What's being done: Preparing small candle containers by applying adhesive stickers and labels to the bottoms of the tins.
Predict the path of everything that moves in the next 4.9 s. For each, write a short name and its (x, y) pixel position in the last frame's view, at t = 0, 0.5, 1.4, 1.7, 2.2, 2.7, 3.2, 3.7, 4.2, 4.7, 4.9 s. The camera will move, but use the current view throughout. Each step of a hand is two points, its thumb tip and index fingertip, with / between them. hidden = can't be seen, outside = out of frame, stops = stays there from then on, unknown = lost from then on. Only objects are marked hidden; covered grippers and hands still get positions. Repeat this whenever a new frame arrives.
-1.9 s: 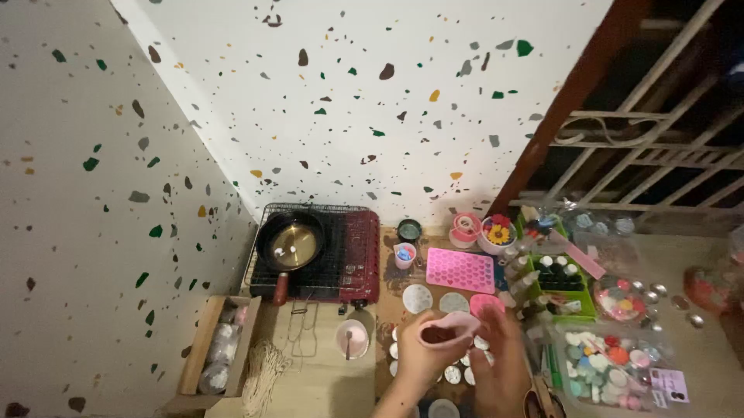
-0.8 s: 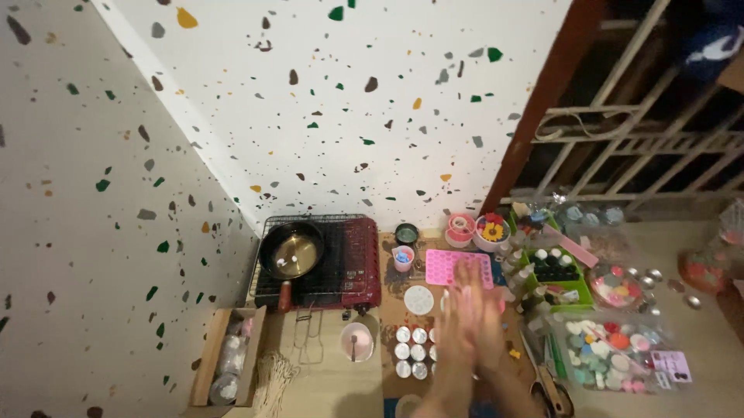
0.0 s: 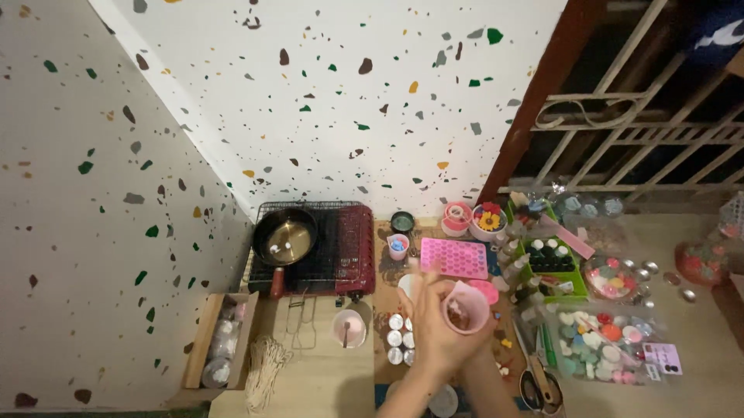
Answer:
translucent pink silicone measuring cup: (465, 309) (457, 331) (451, 345) (447, 332) (439, 289) (426, 232) (406, 224) (409, 215) (431, 214) (446, 245) (428, 223)
left hand: (491, 320)/(461, 293) (481, 334)/(461, 308) (468, 365)/(459, 313) (477, 324)/(443, 301) (451, 282)/(436, 254) (415, 271)/(402, 259) (419, 286)/(408, 276) (399, 285)/(409, 286) (383, 265)/(398, 267) (402, 252)/(408, 234) (402, 253)/(406, 234)
right hand: (464, 348)/(447, 340) (464, 361)/(447, 358) (467, 298)/(447, 304) (451, 323)/(418, 333) (441, 278)/(419, 281) (436, 228)/(435, 227) (403, 232)/(414, 217) (409, 222)/(417, 205) (444, 210)/(444, 207) (460, 230)/(436, 221) (443, 231)/(433, 214)

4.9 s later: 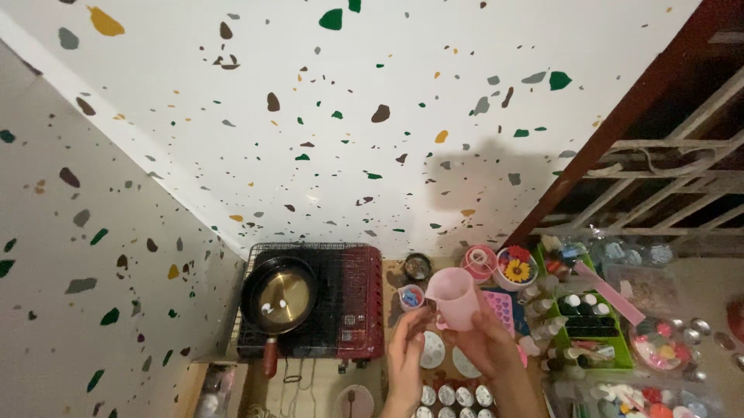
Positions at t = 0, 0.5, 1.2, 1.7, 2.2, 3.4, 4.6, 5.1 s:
translucent pink silicone measuring cup: (455, 297) (477, 299) (465, 371) outside (430, 352) (430, 266) (458, 291) (483, 263)
left hand: (423, 338)/(427, 311) (399, 336)/(414, 322) outside/(408, 360) outside/(385, 404) (430, 384)/(411, 347) (414, 326)/(426, 332) (394, 263)/(402, 241) (384, 281)/(384, 263)
right hand: (474, 315)/(458, 281) (466, 319)/(463, 300) (465, 323)/(432, 347) (457, 402)/(409, 417) (454, 393)/(447, 335) (432, 270)/(447, 260) (444, 303)/(461, 260) (468, 268)/(491, 245)

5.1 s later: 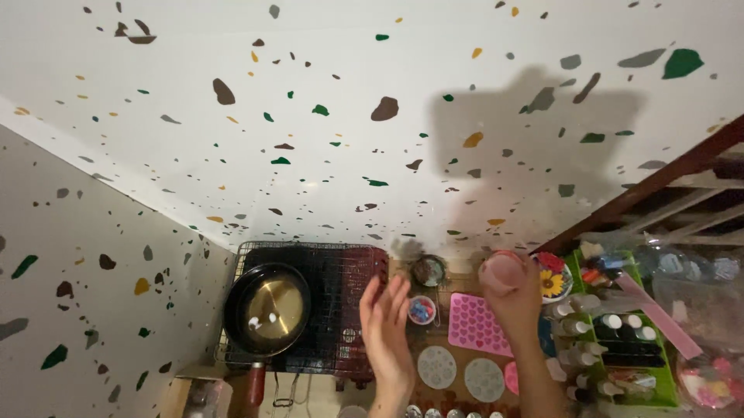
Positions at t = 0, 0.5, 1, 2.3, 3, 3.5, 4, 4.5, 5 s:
translucent pink silicone measuring cup: (502, 273) (473, 269) stops
small round pink bowl: (506, 267) (506, 267) (506, 267) (506, 267) (506, 267) (506, 267) (506, 267) (508, 277) outside
small white roll of tape: (504, 263) (504, 263) (504, 263) (504, 263) (504, 263) (504, 263) (504, 263) (506, 272) outside
left hand: (380, 304)/(382, 275) (380, 317)/(391, 295) (418, 354)/(458, 343) outside outside outside/(457, 411) outside outside outside/(506, 410)
right hand: (484, 280)/(514, 254) (454, 274)/(478, 261) (454, 409)/(432, 356) outside (572, 377)/(566, 371) (720, 383)/(694, 388) (504, 288)/(525, 262) (501, 297)/(524, 263) outside/(555, 406)

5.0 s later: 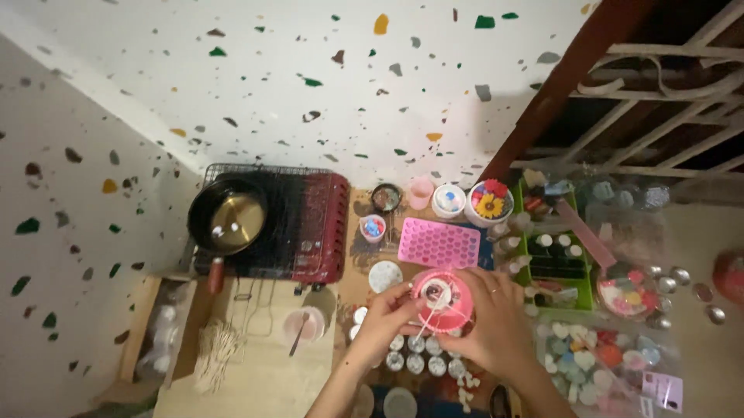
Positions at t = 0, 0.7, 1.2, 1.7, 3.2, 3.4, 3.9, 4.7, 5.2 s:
small round pink bowl: (442, 301) (428, 376) (426, 381) (427, 386) (425, 385) (424, 381) (428, 356) (426, 309) (418, 300)
small white roll of tape: (436, 293) (426, 369) (420, 398) (446, 385) hidden hidden hidden hidden hidden
short piece of white wick: (427, 322) outside hidden hidden hidden (466, 412) (505, 311) hidden hidden
left hand: (418, 303)/(424, 290) (412, 380)/(419, 365) (398, 384)/(407, 375) (398, 390)/(409, 378) (399, 381)/(402, 364) (401, 378)/(400, 359) (401, 351)/(410, 344) (403, 299)/(407, 294) (391, 296)/(402, 287)
right hand: (442, 340)/(456, 273) (439, 401)/(443, 388) (429, 417)/(431, 413) (467, 402)/(459, 399) (477, 353)/(434, 351) (478, 383)/(450, 390) (539, 303)/(528, 315) (532, 223)/(548, 209) (554, 228)/(564, 217)

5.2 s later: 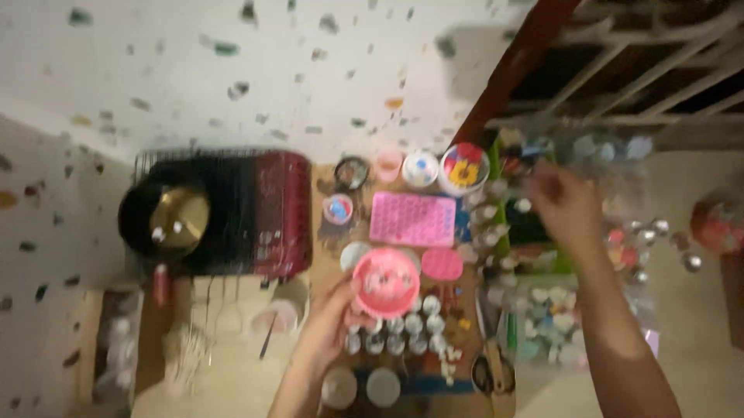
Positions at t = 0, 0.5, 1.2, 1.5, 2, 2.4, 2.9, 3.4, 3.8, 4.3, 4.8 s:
small round pink bowl: (386, 282) (375, 316) (387, 359) (388, 382) (385, 384) (434, 385) (420, 373) stops
small white roll of tape: hidden hidden hidden hidden hidden (320, 374) (370, 363) (313, 356) (308, 356) (309, 362) (306, 372)
left hand: (354, 283)/(368, 269) (342, 319)/(357, 312) (345, 366)/(359, 333) (350, 385)/(366, 359) (355, 387)/(360, 367) (323, 373)/(319, 376) (369, 357)/(363, 348) (305, 360)/(299, 361) (303, 358)/(295, 360) (308, 364)/(301, 367) (326, 377)/(326, 367)
right hand: (530, 190)/(541, 176) (406, 375)/(413, 370) (456, 417)/(452, 399) outside/(407, 408) (413, 383)/(410, 362) (440, 381)/(449, 371) (442, 371)/(446, 365) (452, 363)/(455, 356) (453, 312)/(448, 297) (555, 185)/(556, 189) (587, 164)/(586, 164)

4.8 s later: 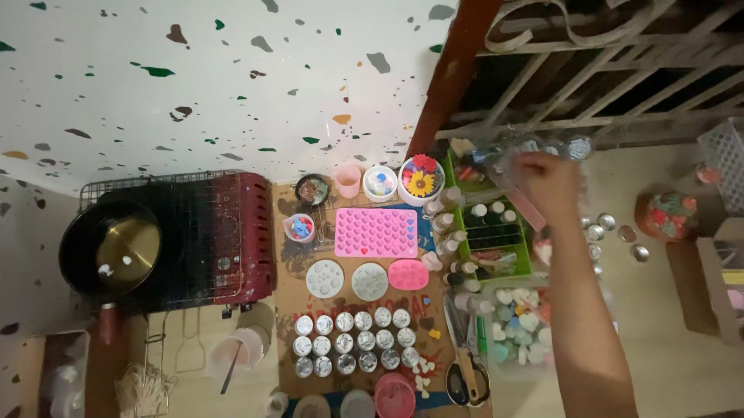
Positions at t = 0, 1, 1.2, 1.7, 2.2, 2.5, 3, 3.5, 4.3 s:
small clear plastic bag of metal wick tabs: (511, 170) outside outside outside outside outside outside outside outside
left hand: (291, 408)/(291, 397) outside outside outside outside outside (330, 407)/(334, 416) outside outside
right hand: (521, 169)/(519, 169) outside outside outside outside outside (393, 396)/(403, 415) (378, 389)/(392, 415) (402, 416)/(404, 410)

